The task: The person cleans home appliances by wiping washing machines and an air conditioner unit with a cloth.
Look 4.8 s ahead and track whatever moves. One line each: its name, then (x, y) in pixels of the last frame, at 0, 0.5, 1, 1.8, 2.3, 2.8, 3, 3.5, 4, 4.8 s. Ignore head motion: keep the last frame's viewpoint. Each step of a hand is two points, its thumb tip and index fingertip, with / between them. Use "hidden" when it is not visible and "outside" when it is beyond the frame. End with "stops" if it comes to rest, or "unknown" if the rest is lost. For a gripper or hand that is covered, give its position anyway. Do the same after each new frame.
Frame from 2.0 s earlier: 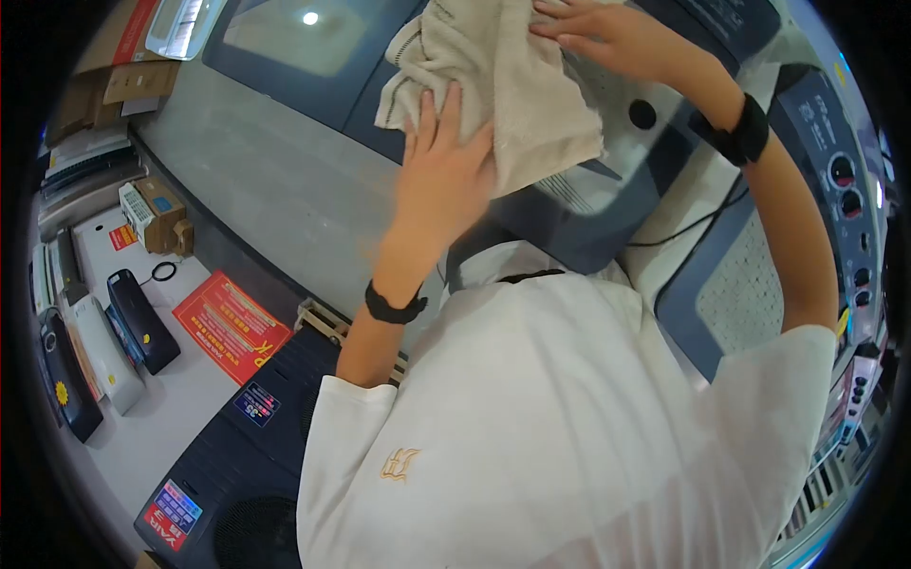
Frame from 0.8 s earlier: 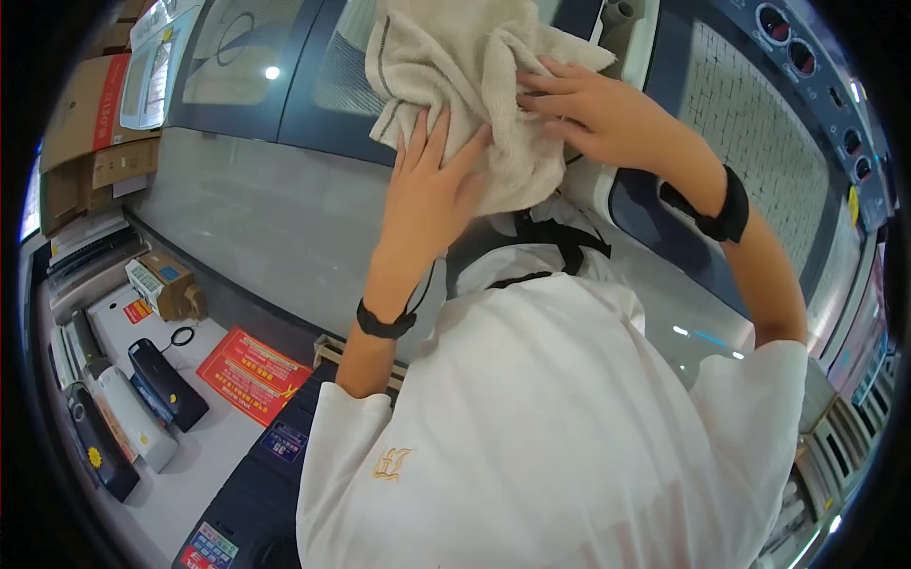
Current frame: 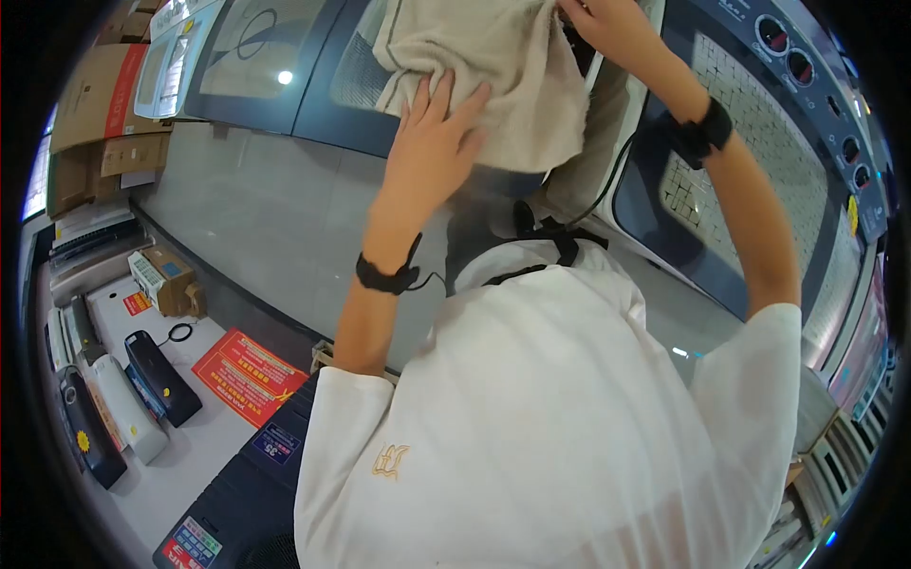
beige cleaning towel: (491, 64) (471, 56) (468, 67) (451, 39) (302, 59) (288, 49) (260, 76) (231, 82) (220, 74) (207, 77)
left hand: (479, 134)/(487, 90) (461, 127)/(457, 82) (451, 132)/(442, 87) (475, 106)/(462, 67) (291, 86)/(277, 63) (272, 81)/(258, 58) (265, 98)/(255, 82) (237, 110)/(232, 92) (203, 99)/(199, 80) (196, 96)/(188, 76)
right hand: (562, 18)/(565, 16) (549, 10)/outside (549, 22)/(538, 7) (545, 63)/(524, 45) (331, 37)/(327, 32) (330, 16)/(323, 7) (283, 84)/(273, 78) (249, 86)/(239, 84) (231, 55)/(229, 52) (235, 57)/(236, 48)

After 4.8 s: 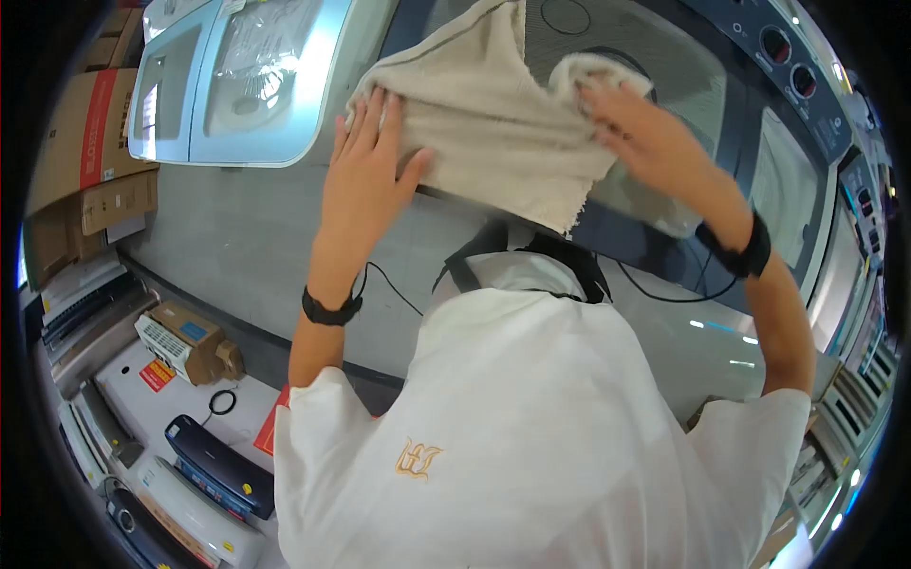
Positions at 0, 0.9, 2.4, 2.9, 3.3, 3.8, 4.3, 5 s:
beige cleaning towel: (491, 121) (595, 67) (712, 119) (638, 128) (437, 103) (585, 154) (692, 195) (747, 259)
left hand: (431, 149)/(397, 93) (522, 40)/outside (685, 95)/(701, 45) (603, 148)/(627, 89) (443, 184)/(444, 126) (531, 201)/(535, 132) (647, 230)/(672, 174) (710, 295)/(737, 264)
right hand: (603, 125)/(596, 104) (637, 62)/(639, 51) (744, 136)/(746, 115) (644, 211)/(645, 190) (486, 183)/(470, 156) (642, 231)/(642, 213) (711, 247)/(722, 234) (754, 304)/(765, 297)

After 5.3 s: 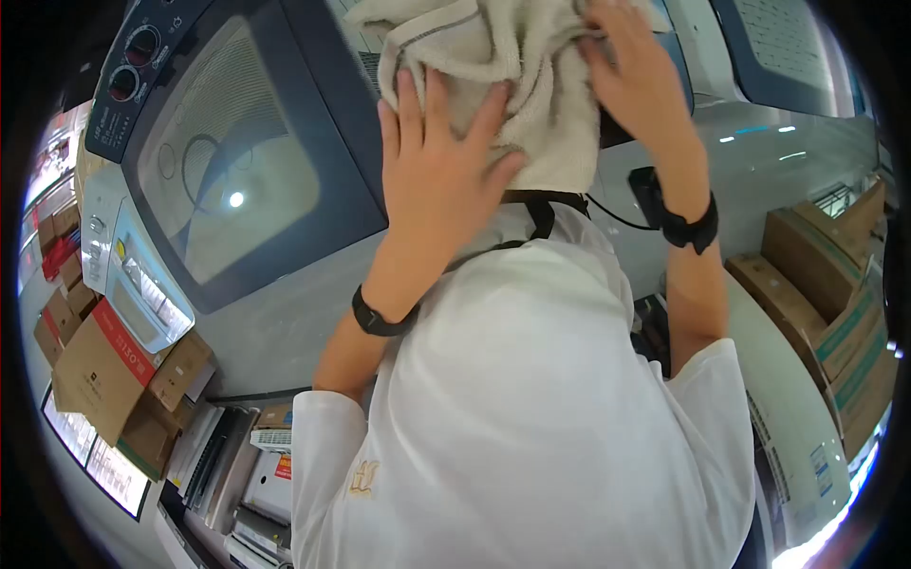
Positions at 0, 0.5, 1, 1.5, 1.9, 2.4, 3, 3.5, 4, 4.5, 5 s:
beige cleaning towel: (505, 68) (516, 67) (481, 62) (455, 71) (387, 86) (304, 171) (198, 341) (175, 319) (162, 324) (142, 319) (122, 314)
left hand: (502, 162)/(499, 98) (493, 167)/(506, 99) (391, 141)/(403, 103) (367, 138)/(367, 96) (389, 142)/(334, 98) (359, 213)/(313, 192) (223, 343)/(200, 339) (190, 333)/(180, 334) (172, 331)/(159, 333) (149, 330)/(138, 330) (134, 319)/(125, 319)
right hand: (592, 53)/(586, 19) (615, 48)/(600, 9) (604, 17)/outside outside (464, 53)/(409, 30) (341, 167)/(304, 161) (198, 338)/(189, 337) (177, 300)/(165, 295) (158, 313)/(153, 313) (145, 309)/(140, 308) (123, 307)/(119, 306)

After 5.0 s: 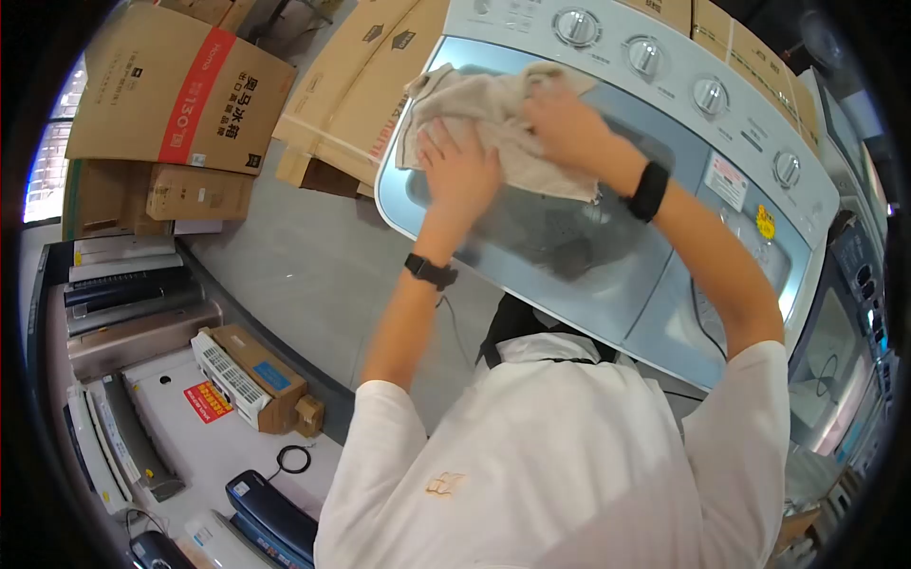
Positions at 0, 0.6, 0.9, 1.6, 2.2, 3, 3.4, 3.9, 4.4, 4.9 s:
beige cleaning towel: (495, 121) (450, 126) (476, 198) (493, 213) (514, 214) (574, 269) (662, 275) (715, 309) (733, 319) (736, 321)
left hand: (494, 162)/(468, 128) (450, 175)/(430, 135) (452, 237)/(442, 190) (451, 256)/(447, 212) (489, 261)/(489, 216) (533, 315)/(556, 282) (611, 341)/(638, 320) (670, 353)/(700, 327) (700, 356)/(726, 332) (705, 348)/(729, 323)
right hand: (544, 136)/(533, 117) (495, 140)/(481, 118) (538, 203)/(517, 173) (572, 225)/(574, 192) (554, 261)/(572, 226) (615, 338)/(636, 312) (665, 325)/(687, 300) (721, 344)/(735, 325) (744, 344)/(759, 324) (759, 340)/(771, 320)

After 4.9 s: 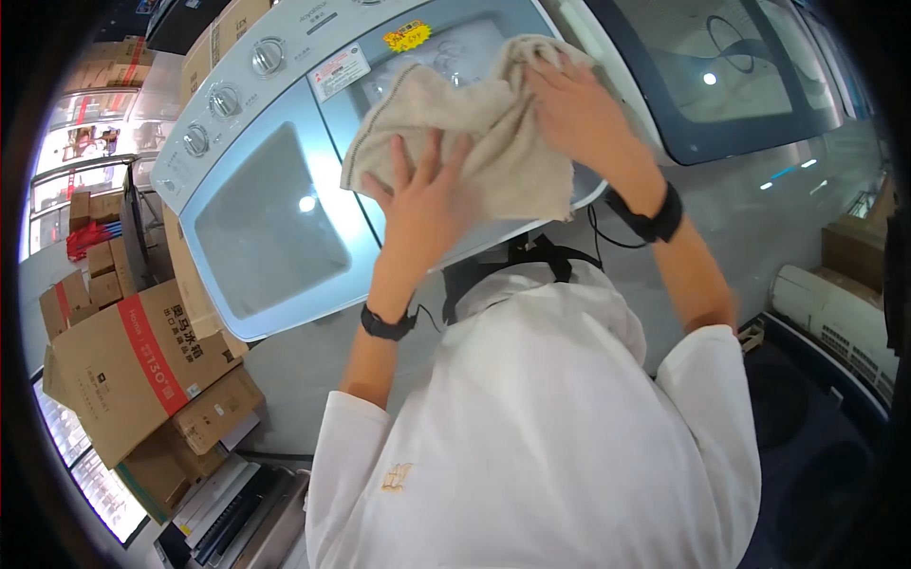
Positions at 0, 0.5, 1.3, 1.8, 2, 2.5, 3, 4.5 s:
beige cleaning towel: (473, 135) (478, 135) (278, 232) (236, 256) (281, 257) (433, 188) (648, 156) (669, 64)
left hand: (469, 196)/(461, 148) (454, 185)/(439, 137) (298, 255)/(273, 234) (255, 280)/(232, 263) (299, 297)/(274, 264) (434, 266)/(428, 211) (615, 208)/(617, 146) (686, 126)/(668, 72)
right hand: (543, 110)/(529, 79) (550, 129)/(541, 95) (340, 252)/(316, 223) (277, 284)/(262, 259) (321, 299)/(308, 281) (461, 265)/(458, 236) (670, 208)/(687, 182) (725, 113)/(707, 93)

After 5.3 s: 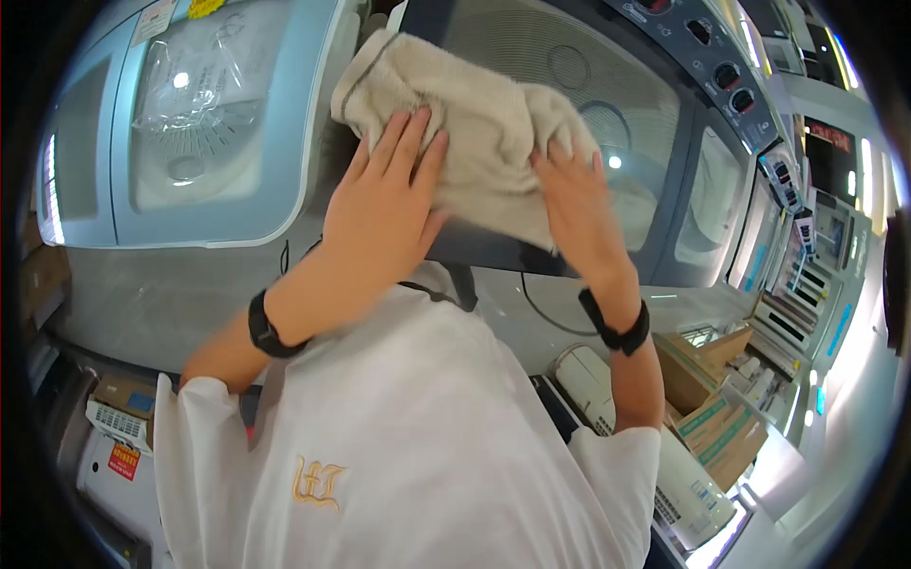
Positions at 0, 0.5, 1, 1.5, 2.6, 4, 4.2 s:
beige cleaning towel: (470, 131) (481, 182) (509, 218) (527, 231) (642, 255) (693, 251) (706, 230)
left hand: (438, 200)/(444, 127) (423, 248)/(460, 193) (439, 272)/(487, 229) (468, 297)/(505, 257) (601, 303)/(631, 274) (668, 275)/(688, 253) (684, 245)/(698, 225)
right hand: (545, 191)/(536, 158) (535, 269)/(532, 240) (542, 285)/(545, 262) (547, 286)/(557, 263) (655, 287)/(662, 266) (694, 283)/(705, 266) (706, 261)/(716, 246)

